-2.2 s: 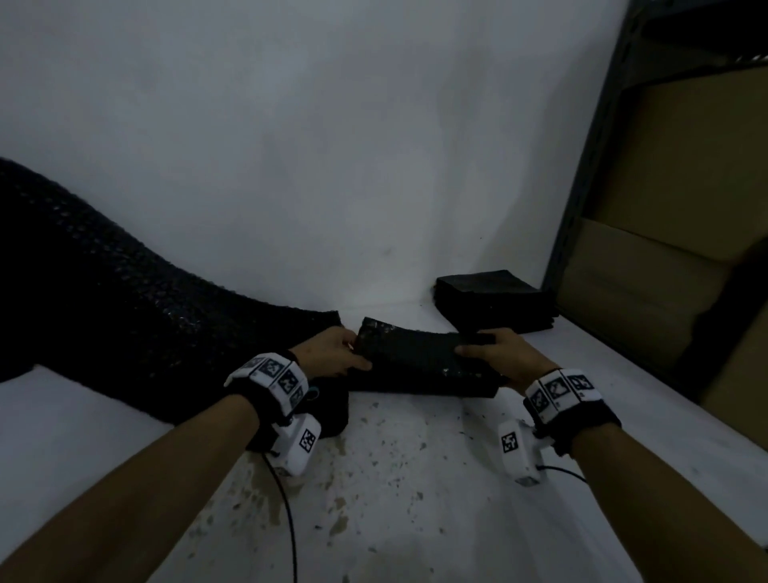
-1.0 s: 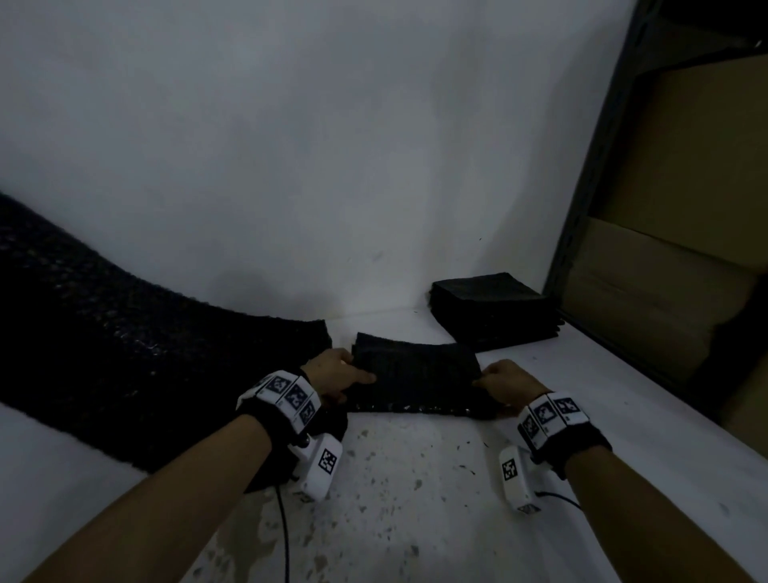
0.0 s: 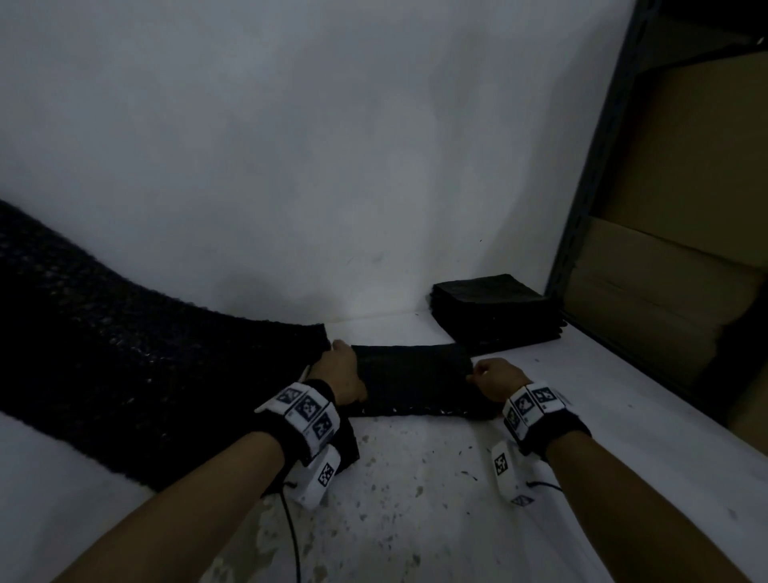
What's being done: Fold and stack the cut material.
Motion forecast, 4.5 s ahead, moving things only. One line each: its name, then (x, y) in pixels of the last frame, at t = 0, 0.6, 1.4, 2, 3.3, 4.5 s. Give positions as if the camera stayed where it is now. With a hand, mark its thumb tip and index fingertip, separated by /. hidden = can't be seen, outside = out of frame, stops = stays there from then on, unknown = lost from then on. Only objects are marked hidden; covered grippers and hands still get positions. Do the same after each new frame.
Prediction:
folded black bubble wrap piece: (415, 380) (422, 380) (422, 380) (421, 333) (489, 284) (482, 300)
left hand: (361, 395)/(343, 358) (404, 413)/(401, 375) (397, 413)/(397, 376) (399, 363)/(373, 358) (478, 302)/(457, 300) (504, 322)/(474, 289)
right hand: (468, 375)/(473, 378) (436, 386)/(472, 342) (452, 387)/(486, 378) (455, 321)/(446, 306) (542, 299)/(542, 299) (488, 297)/(486, 285)

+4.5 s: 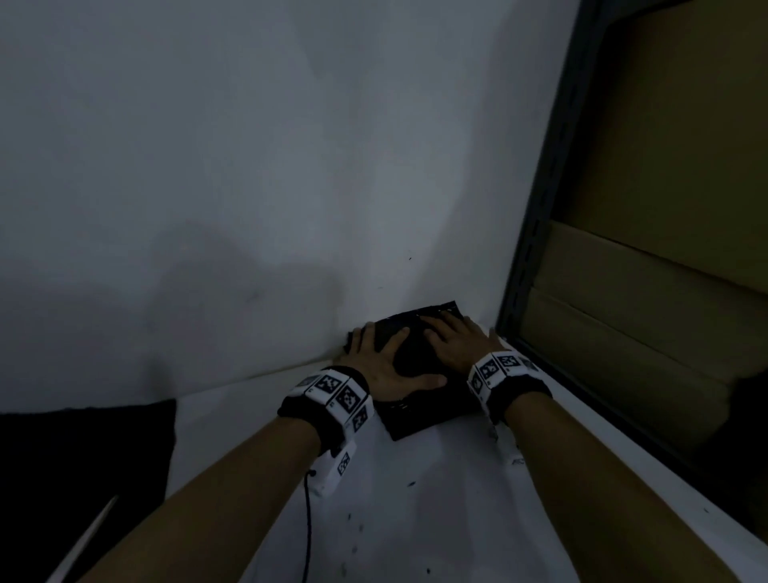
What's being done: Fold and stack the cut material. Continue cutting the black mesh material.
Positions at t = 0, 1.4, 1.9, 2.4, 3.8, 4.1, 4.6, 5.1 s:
long black bubble wrap sheet: (66, 481) outside outside outside outside outside outside outside
scissors: (74, 553) (84, 570) (99, 507) (130, 538) (130, 486) (174, 459) (203, 489) (297, 519)
left hand: (441, 384)/(404, 328) outside outside outside (60, 555)/(38, 548) (76, 570)/outside outside outside
right hand: (424, 336)/(423, 316) outside outside/(261, 545) (307, 561)/(329, 522) (178, 580)/(249, 485) (103, 527)/(85, 551) outside outside

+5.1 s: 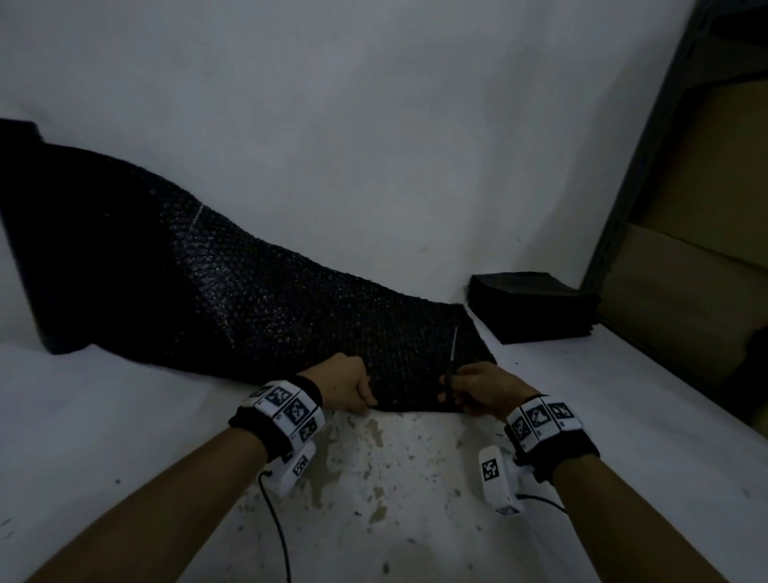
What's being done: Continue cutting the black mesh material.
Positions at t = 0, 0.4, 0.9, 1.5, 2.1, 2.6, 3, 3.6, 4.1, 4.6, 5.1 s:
scissors: (450, 368) (421, 388) (413, 425) (397, 412) (414, 395) (409, 399) (411, 410) (411, 402) (409, 400) (404, 382) (408, 386)
left hand: (367, 410)/(372, 404) (371, 395)/(378, 391) (368, 396)/(372, 395) (371, 388)/(373, 388) (386, 381)/(389, 382) (386, 383)/(386, 383) (388, 386)/(386, 385) (386, 382)/(387, 382) (384, 380)/(385, 382) (380, 375)/(382, 377) (383, 349)/(381, 348)
right hand: (441, 379)/(445, 391) (417, 389)/(413, 412) (411, 411)/(408, 456) (390, 398)/(388, 433) (407, 389)/(408, 426) (404, 398)/(404, 428) (408, 418)/(405, 435) (403, 398)/(401, 428) (401, 394)/(402, 422) (393, 379)/(395, 409) (397, 383)/(398, 411)

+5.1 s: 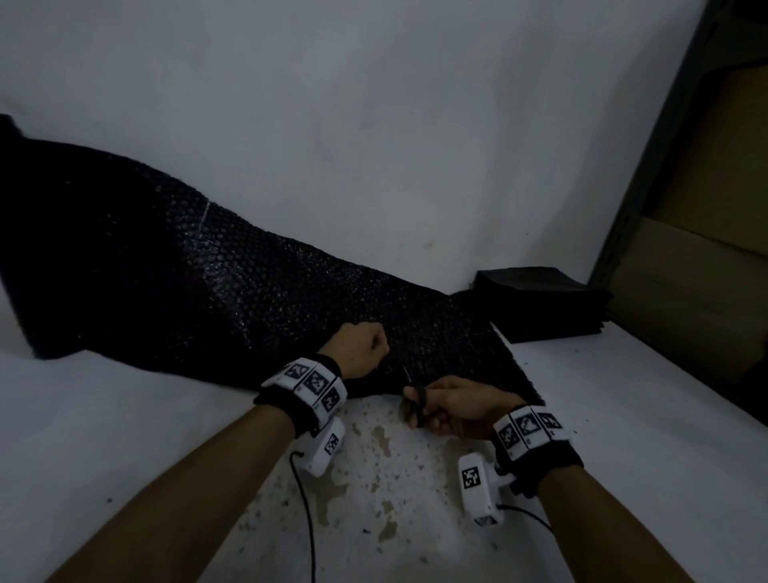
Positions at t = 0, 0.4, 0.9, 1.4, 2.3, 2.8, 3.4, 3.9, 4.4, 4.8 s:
scissors: (415, 392) (412, 384) (408, 373) (405, 359) (406, 363) (406, 361) (400, 349) (399, 345) (396, 345) (400, 351)
left hand: (389, 352)/(386, 350) (389, 394)/(382, 352) (387, 393)/(386, 359) (386, 394)/(384, 371) (382, 358)/(381, 338) (388, 369)/(383, 336) (386, 370)/(381, 343) (384, 380)/(380, 355) (379, 385)/(377, 367) (383, 386)/(382, 365)
right hand: (404, 389)/(406, 418) (400, 380)/(402, 416) (399, 373)/(403, 402) (391, 354)/(397, 387) (396, 364)/(404, 385) (395, 353)/(401, 381) (390, 349)/(401, 371) (389, 344)/(398, 374) (384, 344)/(394, 371) (392, 352)/(400, 371)

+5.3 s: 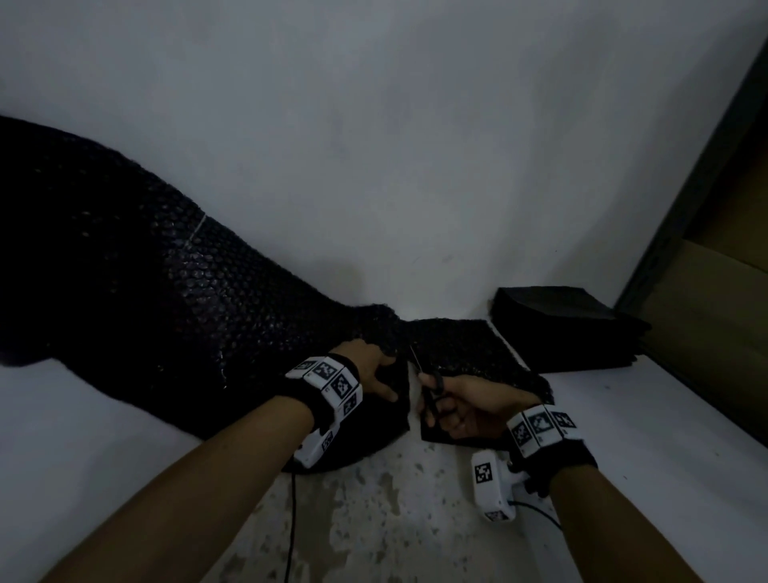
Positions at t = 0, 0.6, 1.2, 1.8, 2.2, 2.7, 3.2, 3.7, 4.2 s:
scissors: (425, 379) (426, 379) (416, 368) (413, 365) (412, 364) (412, 368) (409, 355) stops
left hand: (397, 399)/(391, 357) (391, 389)/(386, 353) (391, 395)/(385, 355) (394, 397)/(394, 342) (398, 403)/(392, 350) (399, 401)/(393, 346) (397, 402)/(394, 343) (394, 365)/(374, 335) (395, 375)/(381, 339)
right hand: (418, 375)/(419, 413) (426, 373)/(429, 412) (411, 364)/(413, 398) (407, 361)/(413, 391) (405, 364)/(412, 390) (404, 365)/(411, 391) (402, 351)/(409, 377) stops

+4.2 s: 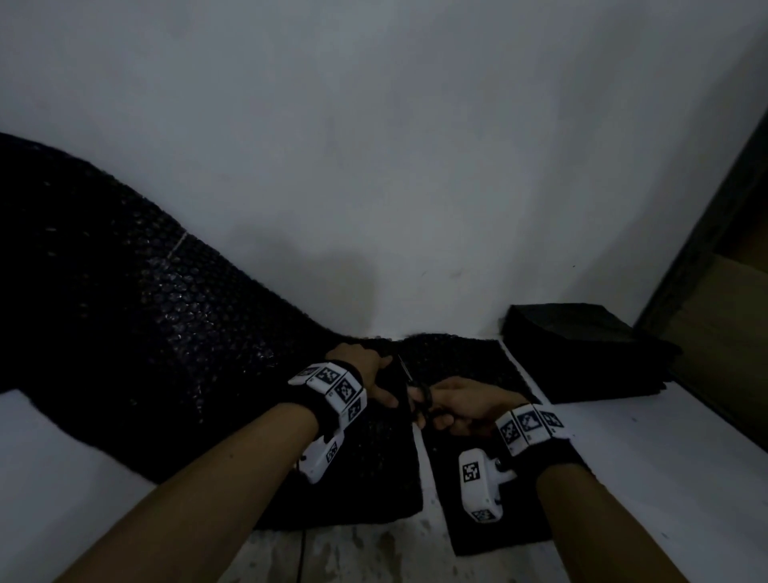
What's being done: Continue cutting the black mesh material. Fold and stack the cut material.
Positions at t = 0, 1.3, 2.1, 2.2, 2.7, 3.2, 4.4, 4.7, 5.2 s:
long black bubble wrap sheet: (188, 349) (188, 354) (189, 354) (190, 355) (189, 356) (189, 357) (167, 345) stops
scissors: (415, 388) (407, 369) (407, 366) (409, 365) (408, 363) (408, 361) (416, 355) (374, 388) hidden
black bubble wrap strip: hidden hidden hidden hidden hidden hidden (467, 450) (467, 450) (488, 441)
left hand: (399, 405)/(383, 362) (397, 405)/(379, 364) (398, 408)/(380, 369) (397, 407)/(380, 368) (396, 405)/(383, 364) (396, 405)/(384, 366) (442, 347)/(430, 376) (386, 420)/(348, 404) (398, 456)/(365, 416)
right hand: (410, 385)/(419, 413) (393, 366)/(407, 400) (399, 364)/(415, 389) (399, 362)/(414, 387) (398, 360)/(409, 385) (401, 354)/(406, 377) (421, 358)/(411, 366) (453, 416)/(453, 424) (515, 544)/(492, 467)

